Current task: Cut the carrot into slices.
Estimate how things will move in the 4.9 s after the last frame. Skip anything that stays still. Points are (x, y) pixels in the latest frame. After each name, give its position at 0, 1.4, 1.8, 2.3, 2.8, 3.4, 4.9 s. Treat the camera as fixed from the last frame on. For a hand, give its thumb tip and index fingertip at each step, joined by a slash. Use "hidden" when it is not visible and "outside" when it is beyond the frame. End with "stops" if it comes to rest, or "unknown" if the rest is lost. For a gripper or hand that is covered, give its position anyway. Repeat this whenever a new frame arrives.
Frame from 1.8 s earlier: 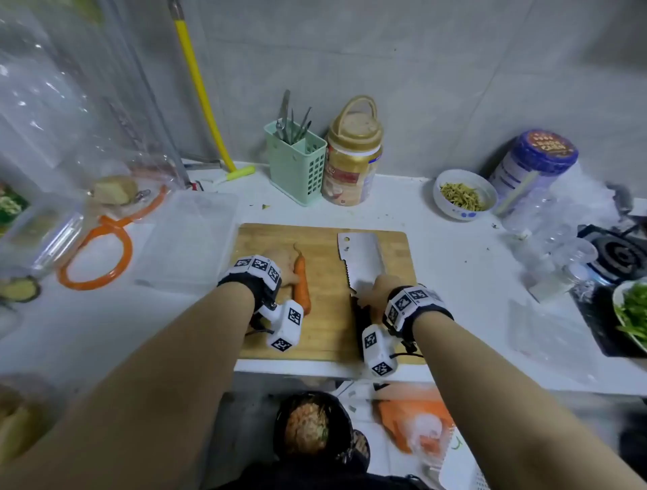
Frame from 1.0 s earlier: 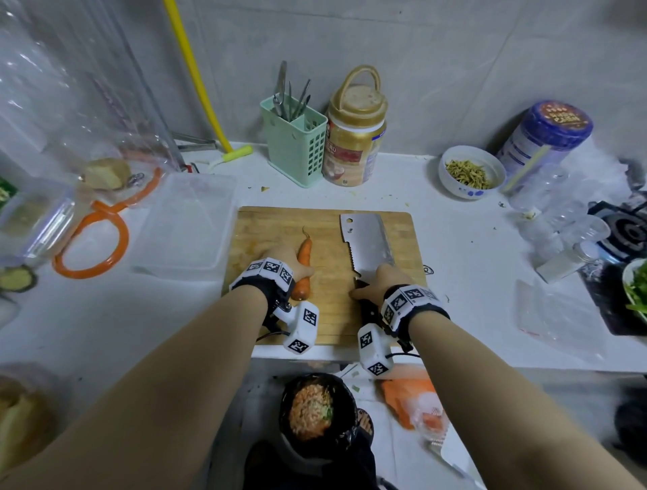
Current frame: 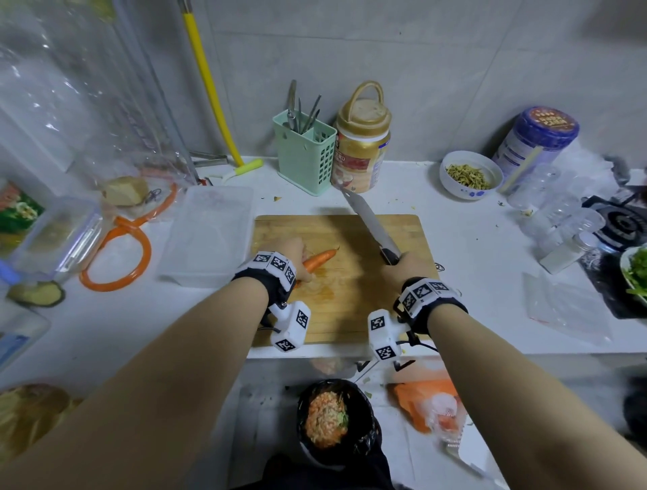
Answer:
orange carrot: (309, 265) (350, 258) stops
steel cleaver with black handle: (373, 226) (352, 211) (344, 214) (345, 231) (348, 237) (348, 238) (342, 241)
left hand: (313, 279)/(300, 268) (340, 257)/(326, 232) (329, 250)/(313, 247) (332, 248)/(318, 249) (333, 246)/(321, 248) (331, 247)/(319, 249) (327, 254)/(319, 250)
right hand: (389, 269)/(395, 271) (374, 209)/(391, 239) (365, 211)/(384, 242) (355, 223)/(387, 249) (360, 227)/(393, 253) (362, 230)/(393, 258) (365, 241)/(383, 268)

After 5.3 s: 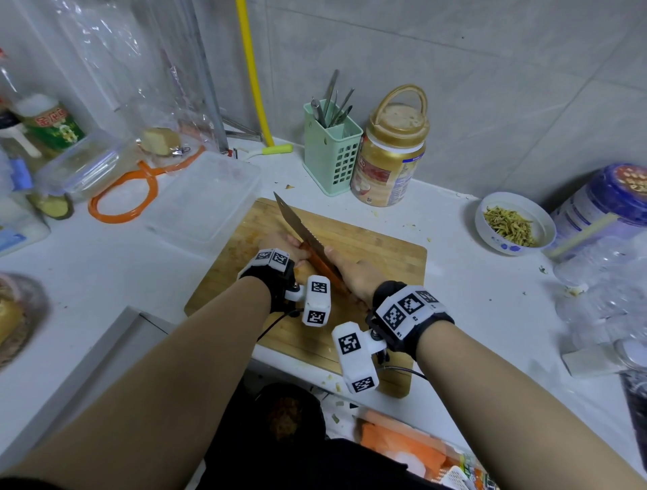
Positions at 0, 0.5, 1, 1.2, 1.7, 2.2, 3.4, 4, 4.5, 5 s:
steel cleaver with black handle: (308, 238) (312, 235) (313, 236) (313, 234) (310, 232) (310, 230) (305, 226) (304, 224) (297, 220) (293, 216)
right hand: (324, 243)/(338, 276) (329, 243)/(341, 284) (333, 245)/(342, 285) (331, 243)/(344, 284) (325, 239)/(341, 280) (326, 234)/(344, 275) (319, 227)/(338, 266) (320, 225)/(337, 265) (311, 227)/(326, 264) (308, 225)/(321, 261)

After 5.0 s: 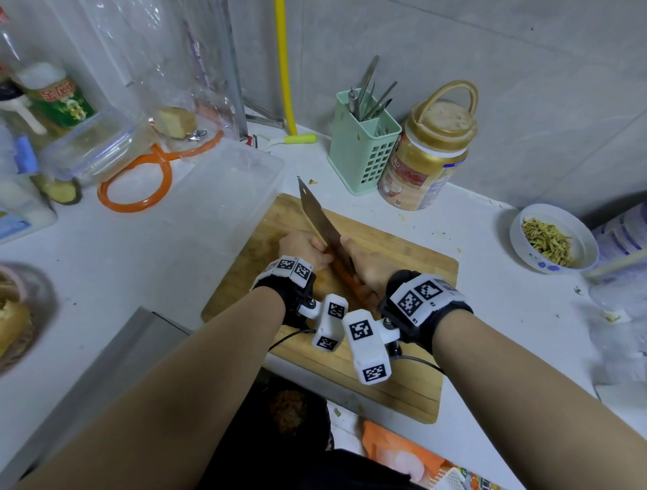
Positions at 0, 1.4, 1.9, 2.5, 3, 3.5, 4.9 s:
orange carrot: (347, 277) (343, 248) (339, 250) (309, 246) (337, 287) (344, 286) (345, 287)
steel cleaver with black handle: (325, 224) (357, 194) (366, 195) (373, 205) (381, 231) (369, 250) (352, 266)
left hand: (331, 258)/(324, 253) (340, 273)/(335, 277) (338, 274)/(327, 282) (284, 258)/(277, 259) (324, 270)/(325, 261) (328, 266)/(316, 259) (345, 289)/(337, 295)
right hand: (340, 235)/(353, 276) (373, 208)/(371, 251) (380, 205)/(368, 243) (390, 211)/(391, 245) (399, 242)/(401, 285) (389, 261)/(400, 314) (375, 274)/(402, 325)

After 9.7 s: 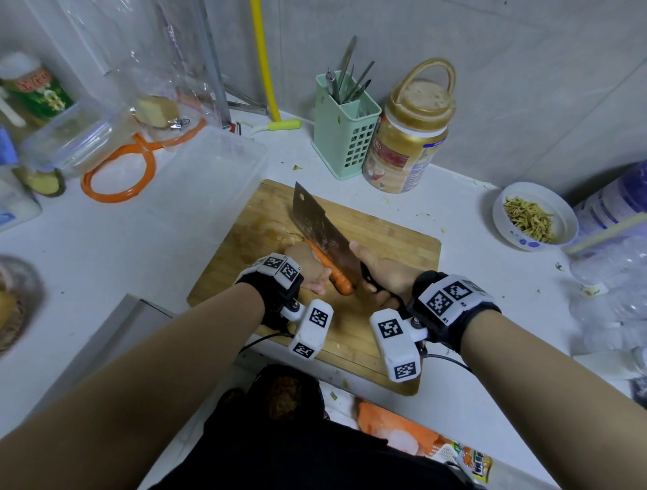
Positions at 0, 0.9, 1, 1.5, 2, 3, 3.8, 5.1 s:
orange carrot: (331, 269) (331, 270) (329, 271) (325, 271) (317, 269) (327, 271) (319, 268) (312, 264)
steel cleaver with black handle: (326, 233) (317, 238) (314, 238) (303, 237) (297, 246) (312, 239) (292, 229) (286, 218)
left hand: (329, 276)/(326, 280) (328, 278)/(319, 284) (326, 278)/(318, 283) (334, 289)/(326, 293) (341, 295)/(320, 288) (319, 284)/(320, 288) (312, 282)/(306, 291) (317, 270)/(314, 265)
right hand: (348, 240)/(375, 288) (340, 247)/(361, 295) (337, 249)/(357, 297) (331, 256)/(354, 299) (324, 266)/(344, 306) (334, 248)/(363, 289) (308, 234)/(337, 273) (301, 225)/(328, 263)

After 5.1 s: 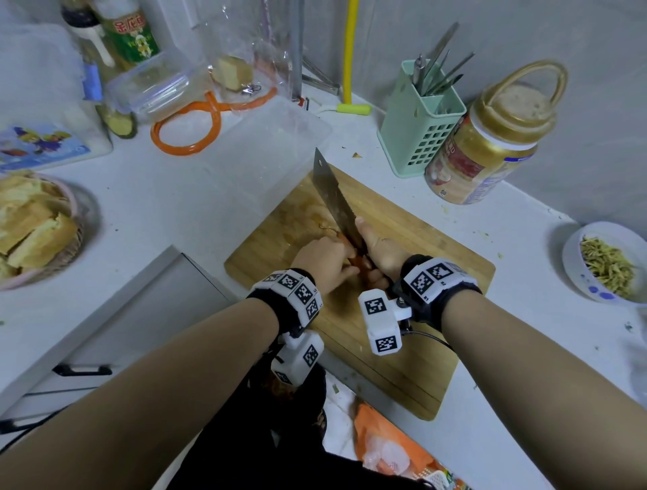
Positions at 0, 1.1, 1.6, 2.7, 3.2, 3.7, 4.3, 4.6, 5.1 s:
orange carrot: (353, 258) (363, 269) (365, 274) stops
steel cleaver with black handle: (339, 205) (355, 230) (368, 250) (374, 251) (376, 247) (376, 243) (371, 238) stops
left hand: (357, 265)/(353, 259) (343, 269)/(345, 264) (342, 270)/(338, 272) (342, 265)/(339, 270) (344, 265)/(342, 273) (343, 266)/(340, 270) (346, 265)/(341, 268) (343, 268)/(338, 268) (340, 270)/(338, 271)
right hand: (352, 216)/(371, 262) (375, 227)/(394, 276) (388, 248)/(407, 304) (396, 259)/(415, 316) (399, 259)/(419, 315) (394, 269)/(413, 313) (392, 273)/(403, 273) (390, 277)/(396, 273) (388, 274)/(397, 277)

